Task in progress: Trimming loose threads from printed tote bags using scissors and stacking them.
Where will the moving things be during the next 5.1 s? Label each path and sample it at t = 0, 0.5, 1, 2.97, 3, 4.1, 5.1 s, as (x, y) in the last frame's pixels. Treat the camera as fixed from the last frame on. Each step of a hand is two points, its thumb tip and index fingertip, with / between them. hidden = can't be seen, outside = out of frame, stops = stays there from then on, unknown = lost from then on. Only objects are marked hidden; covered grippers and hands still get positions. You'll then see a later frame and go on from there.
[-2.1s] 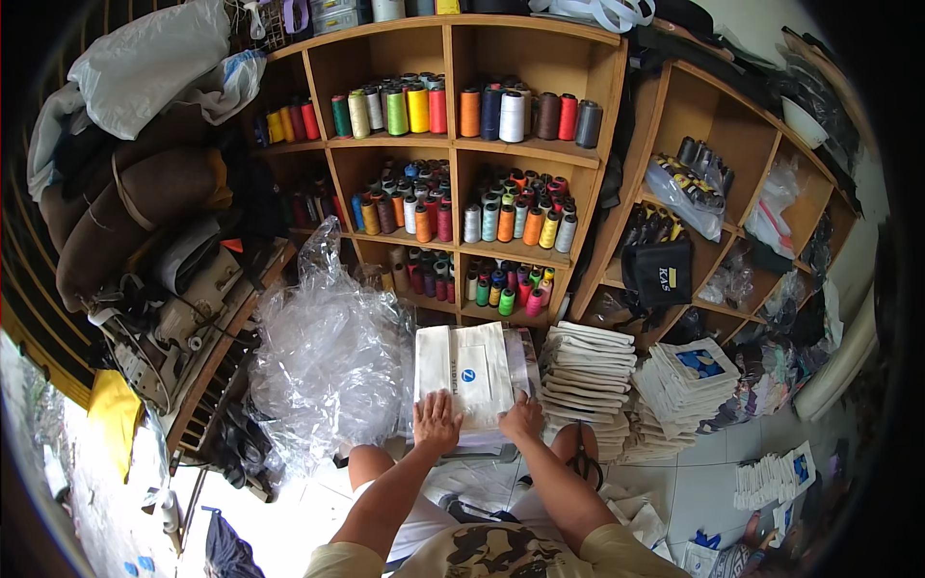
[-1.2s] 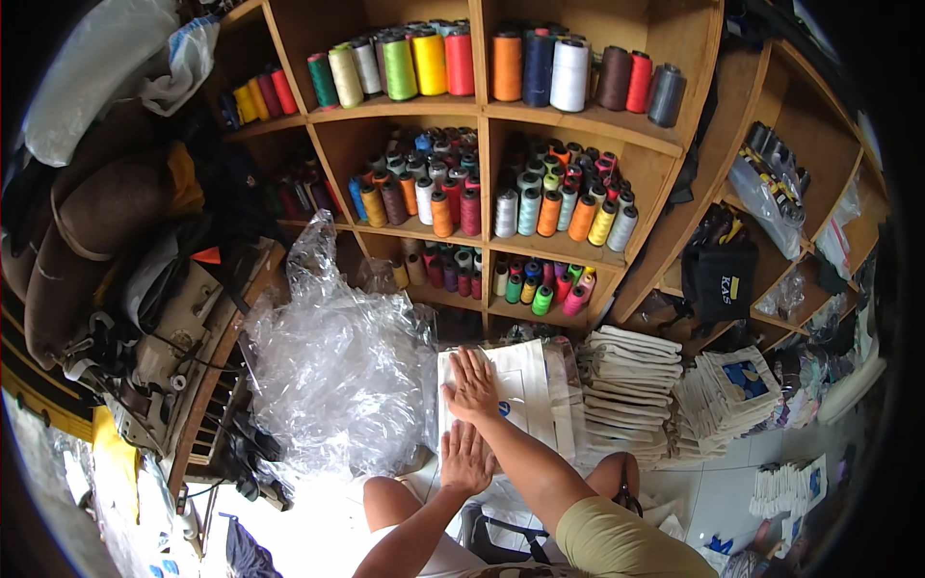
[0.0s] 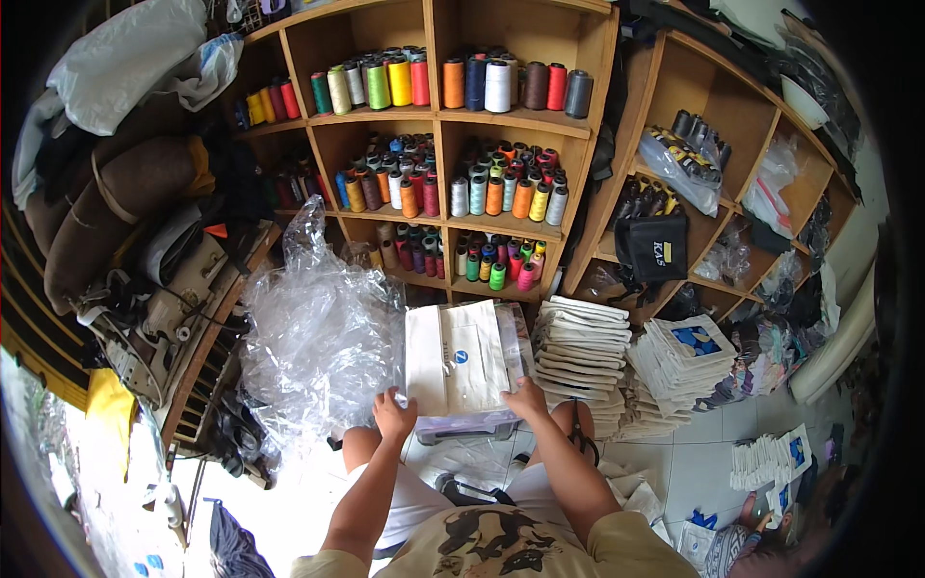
cream tote bag in clear plastic sleeve: (455, 360) (459, 358) (463, 358) (615, 549) (614, 559) (634, 513) hidden
cream tote bag with blue circle print: (694, 341) (694, 341) (694, 341) (694, 341) (694, 341) (674, 314) (426, 338)
left hand: (414, 402)/(394, 391) (423, 399)/(413, 398) (426, 397)/(414, 392) (475, 431)/(480, 429) (481, 431)/(487, 429) (497, 416)/(501, 413) (409, 441)/(425, 390)
right hand: (502, 393)/(521, 381) (497, 387)/(508, 396) (507, 384)/(507, 385) (639, 536)/(644, 536) (641, 548)/(645, 547) (697, 339)/(700, 334) (450, 424)/(451, 415)

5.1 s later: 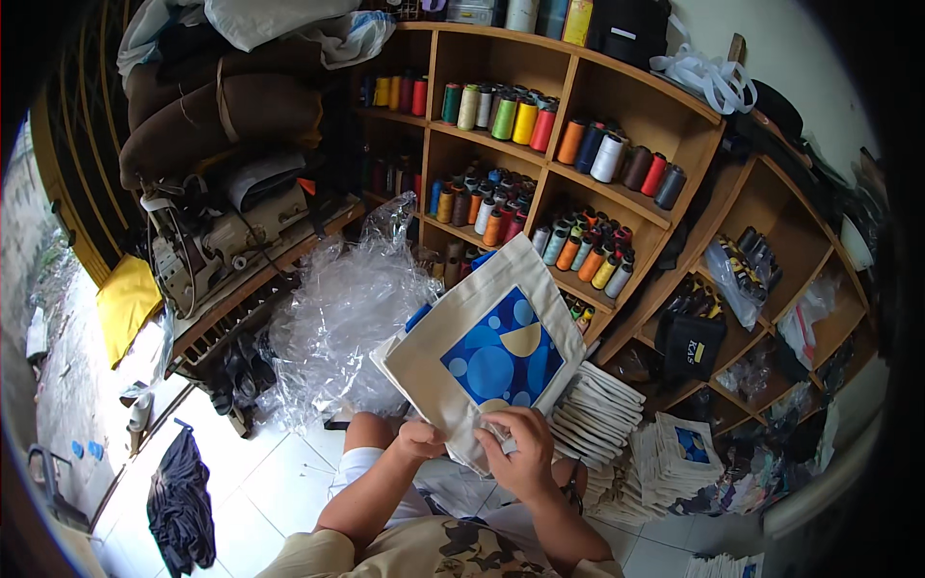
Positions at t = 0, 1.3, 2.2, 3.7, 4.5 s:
cream tote bag with blue circle print: (484, 351) (469, 343) (460, 336) (431, 309) (431, 313)
black scissors: (572, 491) (572, 491) hidden (521, 460) (519, 462)
left hand: (431, 438)/(465, 397) (412, 426)/(430, 377) (402, 423)/(424, 377) (413, 431)/(419, 379) (416, 448)/(424, 393)
right hand: (484, 432)/(489, 423) (492, 442)/(500, 435) (527, 449)/(534, 445) (521, 485)/(537, 454) (515, 486)/(531, 461)

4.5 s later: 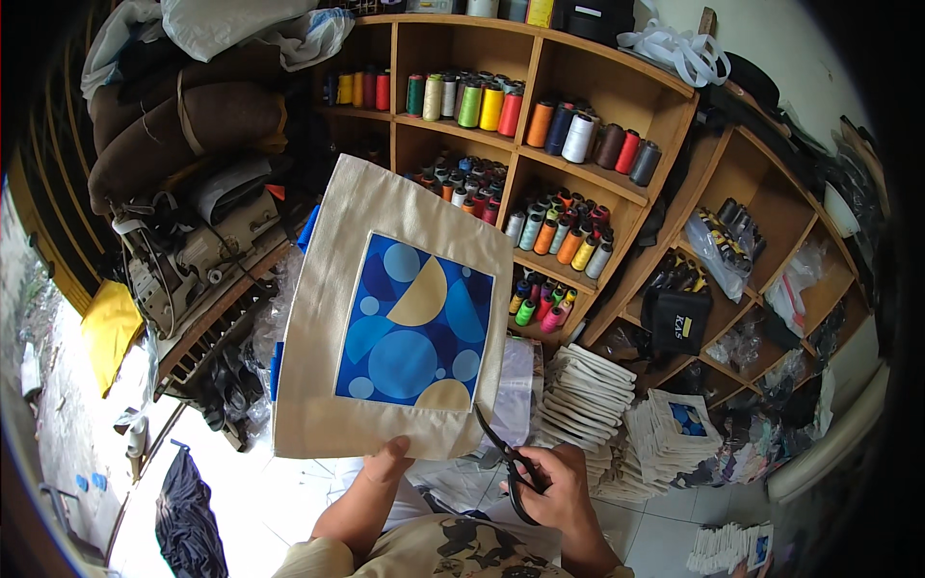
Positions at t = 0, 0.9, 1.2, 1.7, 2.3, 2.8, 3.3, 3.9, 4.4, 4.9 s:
cream tote bag with blue circle print: (397, 315) (392, 319) (392, 320) (394, 321) (415, 320) (430, 337) (417, 342) (415, 347) (416, 342) (415, 337)
black scissors: (509, 455) (508, 464) (506, 463) (506, 461) (518, 454) (521, 457) (536, 444) stops
left hand: (401, 451)/(404, 394) (399, 453)/(409, 403) (403, 454)/(412, 407) (404, 457)/(412, 406) (405, 442)/(407, 399) (402, 435)/(409, 394) (410, 440)/(425, 404) (412, 436)/(427, 402) (410, 442)/(424, 398) (411, 448)/(426, 399)
right hand: (507, 480)/(520, 453) (501, 491)/(507, 463) (512, 491)/(505, 459) (508, 491)/(505, 461) (510, 483)/(524, 441) (532, 482)/(535, 452) (553, 465)/(549, 438) (554, 460)/(549, 434) (550, 464)/(547, 434) (548, 469)/(547, 434)

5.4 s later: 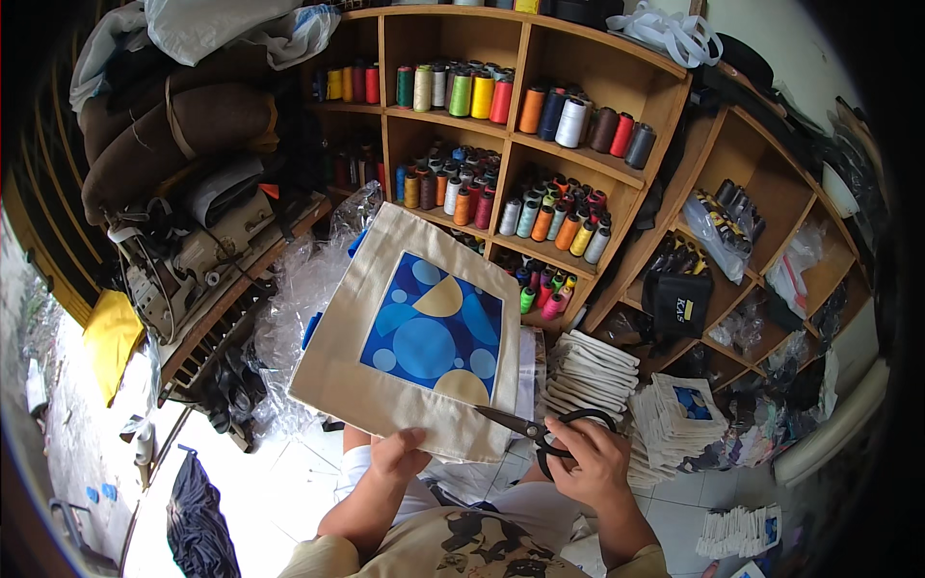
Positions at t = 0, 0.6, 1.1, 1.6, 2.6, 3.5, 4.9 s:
cream tote bag with blue circle print: (412, 332) (411, 331) (412, 333) (413, 333) (416, 335) (423, 322) (475, 380)
black scissors: (536, 431) (539, 432) (538, 430) (537, 427) (536, 426) (519, 447) (513, 364)
left hand: (411, 439)/(423, 385) (409, 441)/(419, 385) (412, 443)/(426, 386) (413, 441)/(426, 383) (414, 440)/(425, 379) (425, 441)/(424, 392) (429, 435)/(447, 403)
right hand: (555, 454)/(552, 422) (559, 453)/(554, 423) (564, 452)/(556, 422) (562, 447)/(554, 421) (565, 437)/(555, 423) (548, 460)/(534, 439) (481, 382)/(509, 339)

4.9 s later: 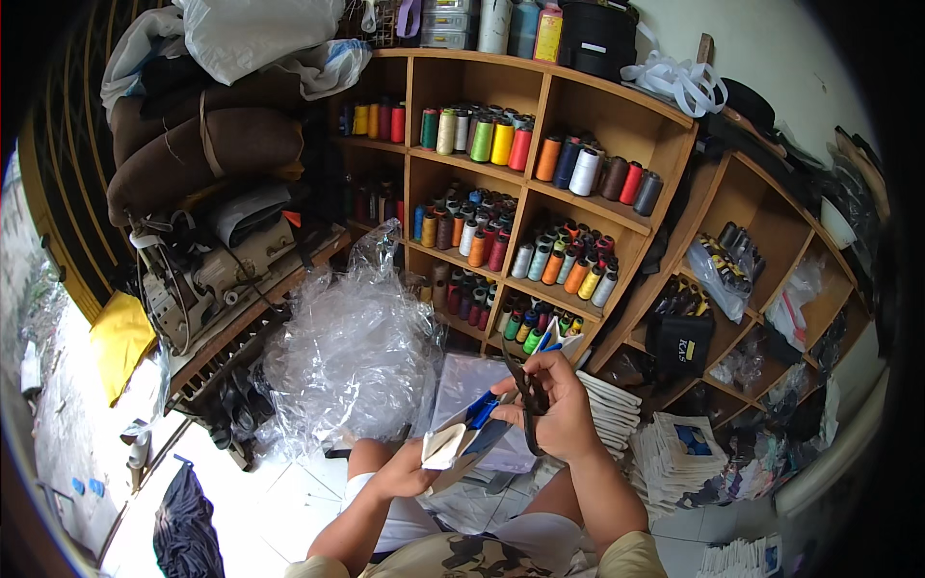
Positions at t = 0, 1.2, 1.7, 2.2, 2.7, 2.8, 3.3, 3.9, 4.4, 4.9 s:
cream tote bag with blue circle print: (488, 412) (487, 418) (487, 420) (475, 407) (486, 389) (479, 390) (512, 419) (513, 402) (526, 399) (538, 426)
black scissors: (526, 397) (545, 419) (536, 415) (550, 469) (567, 407) (561, 408) (605, 407) (630, 419) (629, 414) (629, 425)
left hand: (440, 464)/(458, 434) (428, 469)/(442, 435) (421, 473)/(436, 435) (409, 459)/(422, 427) (474, 461)/(513, 432) (477, 464)/(514, 438) (460, 429)/(472, 421) (460, 434)/(471, 413) (492, 482)/(488, 437) (473, 438)/(506, 432)
right hand: (495, 413)/(523, 375) (517, 421)/(538, 399) (515, 411)/(532, 397) (527, 480)/(539, 457) (528, 422)/(550, 400) (527, 424)/(549, 400) (569, 443)/(587, 408) (592, 442)/(611, 420) (594, 422)/(616, 409) (585, 449)/(608, 432)

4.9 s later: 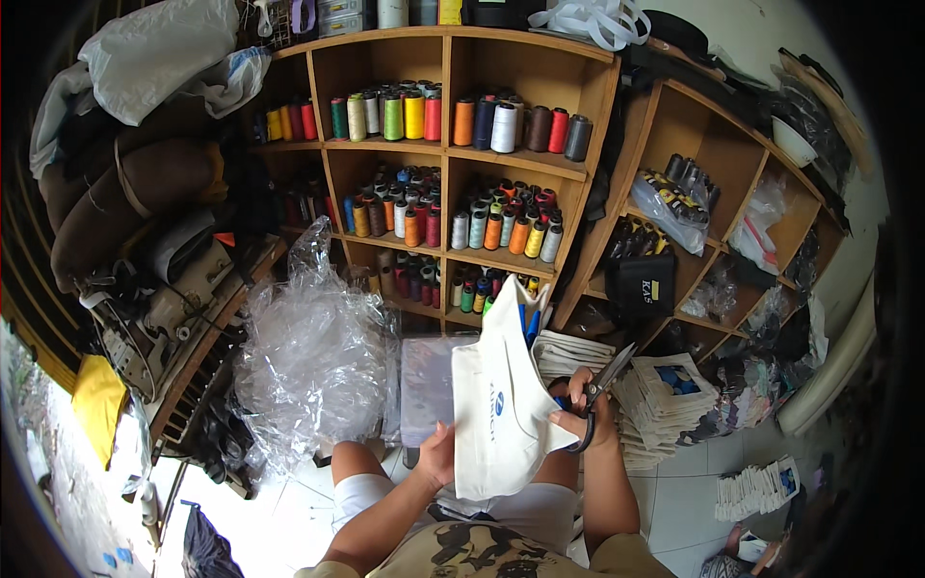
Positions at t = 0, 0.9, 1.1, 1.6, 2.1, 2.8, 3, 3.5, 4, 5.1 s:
cream tote bag with blue circle print: (503, 400) (477, 407) (477, 416) (358, 392) (413, 419) (467, 423) (487, 417) (478, 452) (458, 482) (549, 458)
black scissors: (596, 387) (582, 429) (575, 437) (568, 464) (573, 466) (573, 466) (573, 466) (573, 466) (573, 466) hidden
left hand: (440, 424)/(476, 410) (440, 409)/(432, 385) (441, 424)/(440, 404) (323, 437)/(306, 410) (355, 453)/(350, 426) (429, 426)/(422, 407) (461, 447)/(452, 422) (423, 458)/(418, 403) (430, 477)/(433, 453) (397, 429)/(385, 423)
right hand: (554, 418)/(577, 397) (555, 439)/(567, 423) (551, 449)/(558, 428) (562, 472)/(581, 460) (533, 450)/(535, 395) (513, 444)/(516, 400) (537, 427)/(525, 390) (525, 444)/(502, 425) (483, 508)/(459, 450) (553, 470)/(556, 448)

